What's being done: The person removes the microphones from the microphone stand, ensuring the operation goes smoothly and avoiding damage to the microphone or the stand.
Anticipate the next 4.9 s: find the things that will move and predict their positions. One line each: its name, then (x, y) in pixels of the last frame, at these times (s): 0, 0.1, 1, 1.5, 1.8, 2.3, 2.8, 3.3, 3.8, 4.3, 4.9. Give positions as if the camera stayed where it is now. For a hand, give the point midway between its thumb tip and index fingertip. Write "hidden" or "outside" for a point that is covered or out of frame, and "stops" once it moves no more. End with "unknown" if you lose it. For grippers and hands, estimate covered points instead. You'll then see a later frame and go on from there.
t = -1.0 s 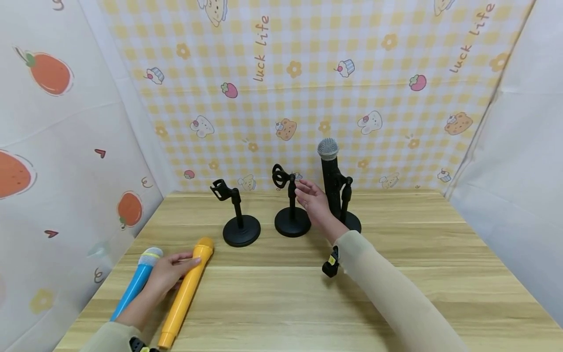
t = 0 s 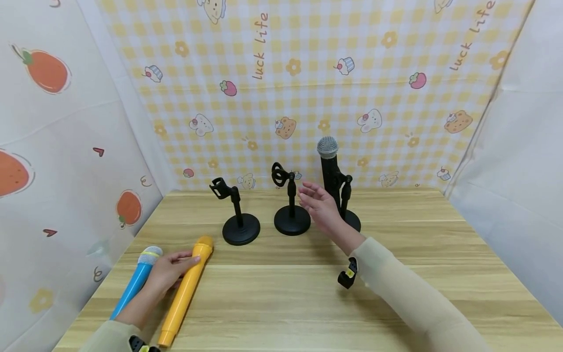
right hand: (299, 189) (301, 189) (329, 186) (349, 182) (357, 181) (358, 183) (350, 188) (346, 189) stops

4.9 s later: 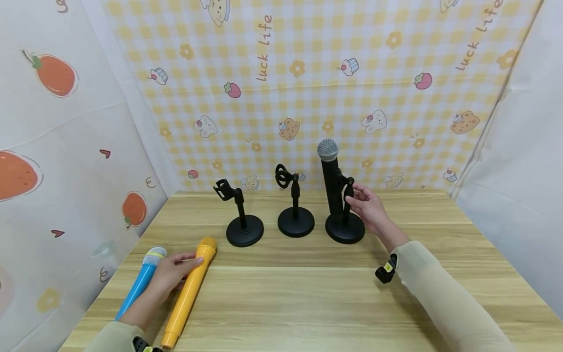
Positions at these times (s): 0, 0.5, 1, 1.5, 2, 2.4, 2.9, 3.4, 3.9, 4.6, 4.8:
black microphone with silver head: (332, 177) (332, 176) (329, 180) (323, 190) (315, 198) (311, 203) (306, 209) (301, 216) (298, 219) stops
black microphone stand with round base: (347, 207) (347, 208) (345, 212) (340, 221) (333, 230) (328, 234) (324, 241) (320, 248) (317, 251) stops
right hand: (347, 192) (347, 192) (345, 198) (340, 207) (332, 215) (328, 218) (323, 226) (319, 234) (315, 237) stops

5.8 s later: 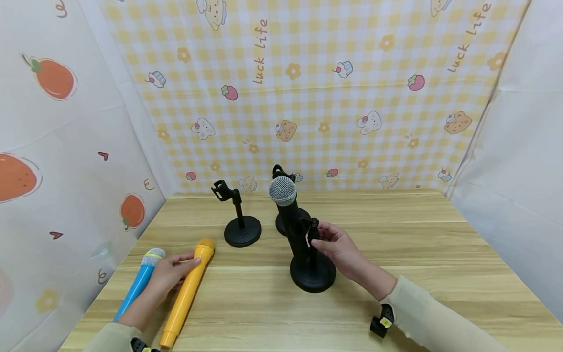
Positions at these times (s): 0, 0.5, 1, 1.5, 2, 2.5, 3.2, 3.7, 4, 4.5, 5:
left hand: (191, 259) (188, 256) (185, 244) (203, 230) (228, 224) (250, 220) (272, 213) (284, 210) (287, 209) stops

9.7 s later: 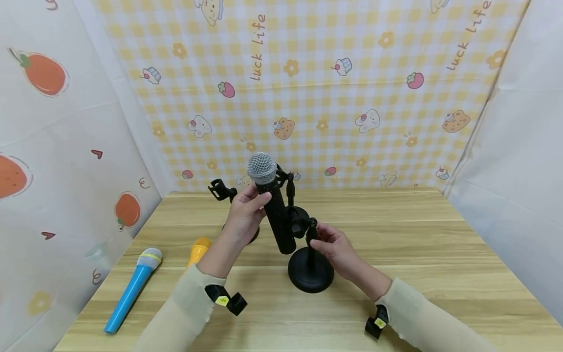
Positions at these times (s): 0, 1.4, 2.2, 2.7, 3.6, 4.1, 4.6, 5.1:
black microphone with silver head: (274, 205) (267, 212) (262, 222) (259, 231) (255, 251) (252, 258) (250, 265) (248, 270)
left hand: (267, 186) (259, 193) (255, 200) (254, 206) (255, 224) (251, 230) (250, 235) (248, 239)

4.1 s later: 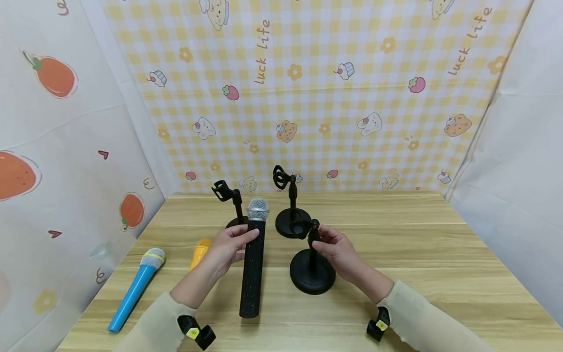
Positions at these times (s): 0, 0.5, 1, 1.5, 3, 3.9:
black microphone with silver head: (254, 258) (252, 265) (250, 270) (249, 274) (250, 280) (249, 281)
left hand: (253, 230) (253, 235) (251, 239) (249, 244) (250, 249) (250, 250)

